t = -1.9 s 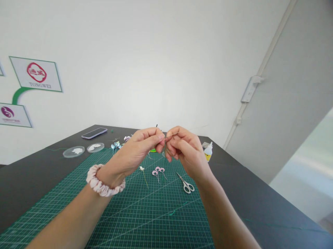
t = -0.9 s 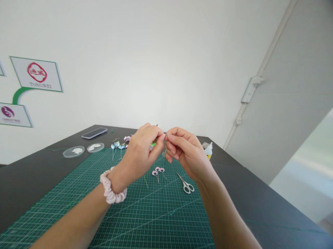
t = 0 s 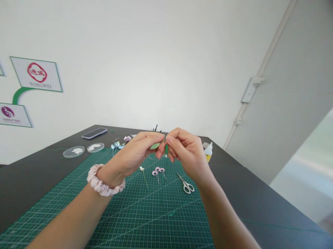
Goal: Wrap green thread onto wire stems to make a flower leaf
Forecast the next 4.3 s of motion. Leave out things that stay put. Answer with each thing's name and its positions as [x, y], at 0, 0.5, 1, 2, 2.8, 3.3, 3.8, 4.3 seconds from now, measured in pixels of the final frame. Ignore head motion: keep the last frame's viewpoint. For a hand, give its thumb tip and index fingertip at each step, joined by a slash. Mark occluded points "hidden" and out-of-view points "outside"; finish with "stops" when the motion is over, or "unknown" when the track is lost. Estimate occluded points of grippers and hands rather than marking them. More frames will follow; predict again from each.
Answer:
green thread-wrapped leaf on thin wire: [164, 140] [165, 139] [164, 135] [164, 132] [165, 134] [165, 135] [163, 143] [161, 145]
left hand: [165, 135]/[160, 157] [166, 134]/[159, 155] [164, 133]/[159, 150] [162, 134]/[159, 146] [164, 137]/[161, 148] [164, 136]/[162, 151] [165, 140]/[157, 158] [162, 137]/[154, 153]
right hand: [164, 136]/[167, 149] [165, 137]/[167, 148] [165, 137]/[167, 142] [164, 136]/[167, 141] [165, 131]/[167, 145] [165, 134]/[167, 145] [163, 140]/[164, 154] [162, 142]/[159, 154]

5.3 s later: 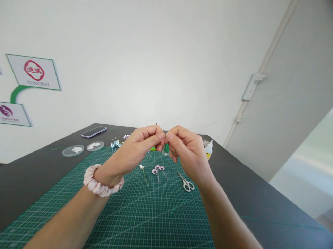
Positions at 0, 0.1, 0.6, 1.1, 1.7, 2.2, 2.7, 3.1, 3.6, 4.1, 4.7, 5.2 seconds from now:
green thread-wrapped leaf on thin wire: [165, 136] [166, 135] [167, 135] [166, 131] [165, 132] [166, 132] [167, 133] [166, 141] [164, 144] [167, 139] [169, 132] [170, 134]
left hand: [166, 134]/[159, 149] [166, 134]/[161, 149] [165, 136]/[164, 148] [163, 134]/[163, 144] [162, 135]/[162, 144] [164, 137]/[163, 146] [165, 137]/[165, 147] [167, 135]/[164, 164] [167, 143]/[152, 162] [167, 138]/[161, 154] [169, 133]/[165, 150] [169, 139]/[168, 151]
right hand: [165, 134]/[167, 148] [165, 133]/[167, 146] [168, 132]/[171, 148] [166, 131]/[168, 144] [164, 133]/[167, 145] [165, 133]/[169, 146] [166, 133]/[171, 149] [166, 137]/[167, 162] [163, 143]/[158, 163] [166, 138]/[169, 159] [168, 131]/[171, 150] [171, 132]/[177, 152]

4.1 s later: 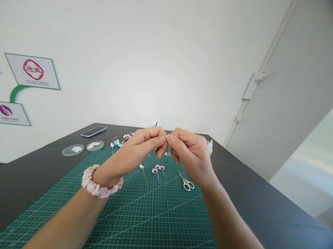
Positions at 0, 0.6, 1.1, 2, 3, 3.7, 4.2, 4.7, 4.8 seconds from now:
green thread-wrapped leaf on thin wire: [167, 137] [169, 130] [170, 132] [167, 145] [166, 119] [162, 123] [161, 123] [160, 121] [160, 119]
left hand: [167, 136]/[161, 153] [169, 131]/[165, 148] [169, 137]/[168, 149] [167, 134]/[162, 163] [168, 119]/[158, 142] [163, 125]/[159, 137] [161, 123]/[156, 136] [159, 121]/[154, 133] [159, 120]/[156, 131]
right hand: [166, 136]/[169, 157] [168, 129]/[172, 148] [171, 130]/[177, 150] [169, 140]/[170, 171] [163, 110]/[170, 137] [162, 117]/[165, 138] [164, 122]/[166, 127] [162, 122]/[165, 126] [161, 121]/[163, 125]

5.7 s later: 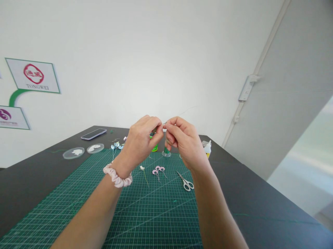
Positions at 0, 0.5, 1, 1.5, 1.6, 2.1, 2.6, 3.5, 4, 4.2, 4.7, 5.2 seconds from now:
green thread-wrapped leaf on thin wire: [163, 124] [168, 128] [164, 131] [165, 131] [165, 131] [166, 128] [167, 128] [170, 127] [167, 133] [167, 133] [169, 129] [170, 126]
left hand: [160, 126]/[160, 135] [165, 129]/[164, 139] [163, 127]/[161, 142] [165, 128]/[160, 140] [165, 128]/[160, 140] [166, 128]/[163, 136] [166, 129]/[164, 137] [168, 125]/[169, 135] [168, 131]/[165, 144] [168, 133]/[163, 146] [170, 128]/[166, 141] [168, 125]/[168, 136]
right hand: [165, 125]/[167, 130] [168, 121]/[170, 133] [167, 122]/[170, 135] [166, 123]/[170, 137] [168, 125]/[169, 136] [167, 131]/[169, 135] [168, 131]/[170, 137] [172, 124]/[174, 135] [169, 129]/[170, 143] [167, 129]/[167, 144] [170, 126]/[171, 139] [174, 127]/[175, 135]

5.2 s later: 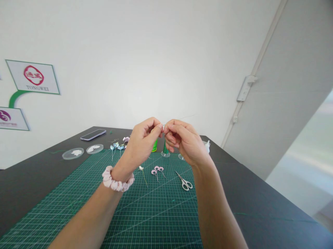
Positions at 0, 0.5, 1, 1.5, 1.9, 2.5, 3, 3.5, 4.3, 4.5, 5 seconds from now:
left hand: [162, 125]/[162, 135] [163, 127]/[163, 137] [161, 124]/[164, 140] [165, 129]/[163, 140] [161, 126]/[162, 135] [163, 127]/[164, 135] [165, 130]/[162, 142] [164, 126]/[163, 135] [163, 127]/[163, 136] [161, 124]/[164, 134] [165, 129]/[162, 142]
right hand: [167, 127]/[168, 134] [165, 119]/[170, 133] [165, 124]/[166, 136] [165, 125]/[167, 137] [168, 127]/[168, 134] [166, 122]/[169, 132] [165, 126]/[167, 138] [169, 125]/[168, 133] [164, 121]/[168, 132] [167, 122]/[171, 132] [164, 128]/[167, 137]

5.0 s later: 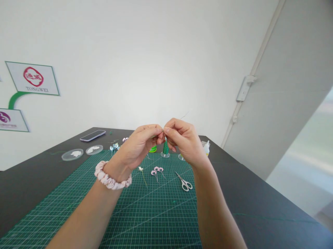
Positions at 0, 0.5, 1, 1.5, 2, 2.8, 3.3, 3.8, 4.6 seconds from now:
green thread-wrapped leaf on thin wire: [163, 131] [163, 126] [163, 125] [166, 126] [166, 126] [165, 128] [164, 124] [166, 124] [164, 128]
left hand: [163, 129]/[160, 142] [161, 126]/[161, 135] [161, 126]/[162, 135] [166, 127]/[164, 135] [163, 125]/[166, 133] [164, 127]/[163, 137] [161, 124]/[163, 133] [164, 126]/[166, 134] [163, 127]/[163, 137]
right hand: [162, 128]/[164, 137] [167, 128]/[166, 133] [165, 126]/[166, 133] [166, 123]/[170, 133] [167, 122]/[170, 133] [167, 124]/[168, 135] [166, 124]/[168, 132] [166, 118]/[170, 131] [163, 125]/[164, 136]

